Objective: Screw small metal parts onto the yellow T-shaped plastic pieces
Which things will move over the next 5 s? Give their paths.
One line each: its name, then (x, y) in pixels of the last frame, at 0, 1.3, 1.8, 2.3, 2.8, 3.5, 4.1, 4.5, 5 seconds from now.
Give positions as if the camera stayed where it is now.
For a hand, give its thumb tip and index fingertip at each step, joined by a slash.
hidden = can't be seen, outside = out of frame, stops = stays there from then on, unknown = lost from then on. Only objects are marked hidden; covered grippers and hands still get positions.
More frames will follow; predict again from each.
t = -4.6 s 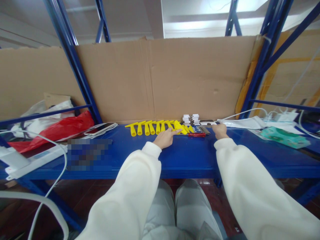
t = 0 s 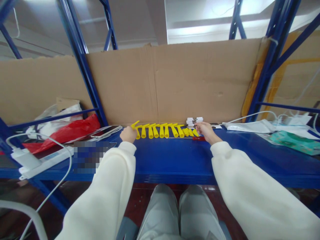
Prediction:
left hand: (134, 129)/(131, 131) (138, 133)/(138, 131) (135, 133)/(130, 128) (134, 134)/(128, 128) (144, 130)/(143, 123) (145, 131)/(148, 129) (145, 131)/(150, 130) (139, 134)/(136, 131) (135, 135)/(134, 132)
right hand: (194, 124)/(196, 125) (192, 125)/(193, 126) (192, 126)/(193, 126) (192, 126)/(194, 127) (194, 131)/(194, 132) stops

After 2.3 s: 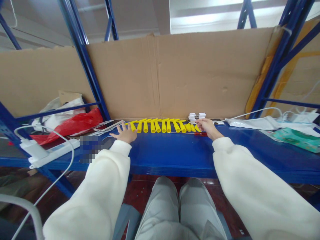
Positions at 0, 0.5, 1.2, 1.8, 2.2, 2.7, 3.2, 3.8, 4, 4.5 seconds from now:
yellow T-shaped plastic handle: (133, 126) (133, 126) (133, 126) (133, 126) (133, 126) (133, 125) (137, 115) (164, 111) (174, 121) (179, 124)
left hand: (136, 128)/(130, 122) (146, 125)/(146, 117) (147, 125)/(151, 123) (148, 125)/(152, 124) (141, 128)/(139, 125) (138, 129)/(136, 126) (132, 120)/(133, 118) (151, 115)/(150, 115) (163, 121)/(163, 120) (167, 127)/(168, 126)
right hand: (195, 121)/(197, 122) (196, 126)/(197, 127) (199, 126)/(198, 129) (199, 126)/(198, 128) (199, 126)/(197, 129) (198, 126)/(197, 129) (198, 126)/(197, 129) (193, 122)/(194, 124) (192, 120)/(190, 123) (196, 119)/(193, 123)

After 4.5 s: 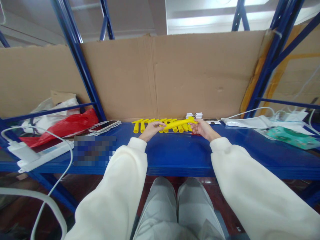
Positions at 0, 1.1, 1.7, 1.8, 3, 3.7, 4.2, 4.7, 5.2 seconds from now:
yellow T-shaped plastic handle: (176, 124) (172, 128) (173, 128) (173, 128) (173, 130) stops
red screwdriver: (197, 134) (197, 133) (221, 134) (225, 134) stops
flat metal blade: hidden hidden hidden hidden hidden (207, 128) (196, 123) (184, 131) (184, 129)
left hand: (164, 128)/(166, 126) (172, 130)/(173, 129) (172, 131)/(174, 130) (172, 131)/(174, 130) (174, 133)/(175, 132) stops
right hand: (193, 119)/(190, 123) (193, 130)/(191, 132) (209, 131)/(205, 132) (209, 131)/(205, 132) (208, 127)/(206, 128) (211, 127)/(213, 127) (197, 123)/(197, 125) (188, 133)/(188, 135) (186, 134)/(188, 135)

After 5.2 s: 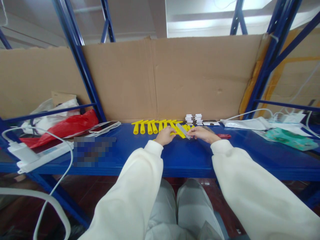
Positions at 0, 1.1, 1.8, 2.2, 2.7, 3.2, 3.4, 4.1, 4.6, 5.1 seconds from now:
left hand: (174, 135)/(176, 134) (175, 135)/(177, 135) (178, 137)/(181, 133) (180, 137)/(184, 134) (180, 136)/(185, 133) (178, 136)/(183, 133) (178, 136)/(183, 133) (178, 136)/(183, 133) (179, 137)/(183, 133) (179, 137)/(182, 130)
right hand: (186, 135)/(188, 136) (182, 135)/(187, 136) (181, 133)/(188, 135) (180, 134)/(187, 136) (184, 126)/(187, 129) (193, 131)/(194, 129) (195, 130)/(195, 128) (199, 124)/(199, 124) (194, 120)/(194, 121) (188, 126)/(188, 126)

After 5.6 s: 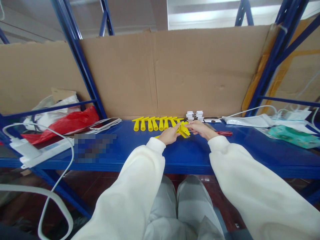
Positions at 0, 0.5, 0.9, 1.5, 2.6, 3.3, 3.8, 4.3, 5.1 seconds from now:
small yellow plastic clamp plate: (185, 129) (184, 130) (183, 131) (183, 131) (184, 133) stops
small metal screw: hidden hidden hidden hidden hidden (201, 129) (183, 129) (184, 131) hidden
left hand: (179, 134)/(180, 122) (180, 134)/(181, 123) (180, 134)/(184, 129) (178, 132)/(182, 129) (180, 135)/(184, 132) (181, 135)/(184, 133) (181, 137)/(186, 135) (182, 137)/(187, 135) (181, 136)/(185, 133)
right hand: (181, 126)/(188, 127) (180, 127)/(187, 129) (185, 120)/(190, 123) (205, 126)/(200, 125) (200, 128)/(201, 128) (201, 129)/(202, 128) (184, 128)/(184, 129) (184, 129)/(184, 130) (185, 130)/(186, 127)

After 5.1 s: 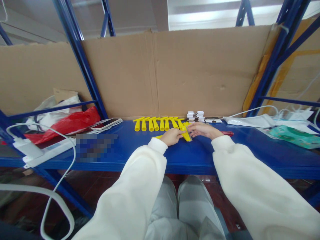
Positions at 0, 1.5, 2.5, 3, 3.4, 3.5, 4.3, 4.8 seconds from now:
yellow T-shaped plastic handle: (172, 136) (166, 132) (171, 134) stops
small yellow plastic clamp plate: (186, 134) (173, 114) (180, 121) stops
left hand: (182, 136)/(186, 133) (175, 123)/(173, 122) (182, 130)/(179, 127) stops
right hand: (186, 130)/(187, 127) (207, 127)/(205, 129) stops

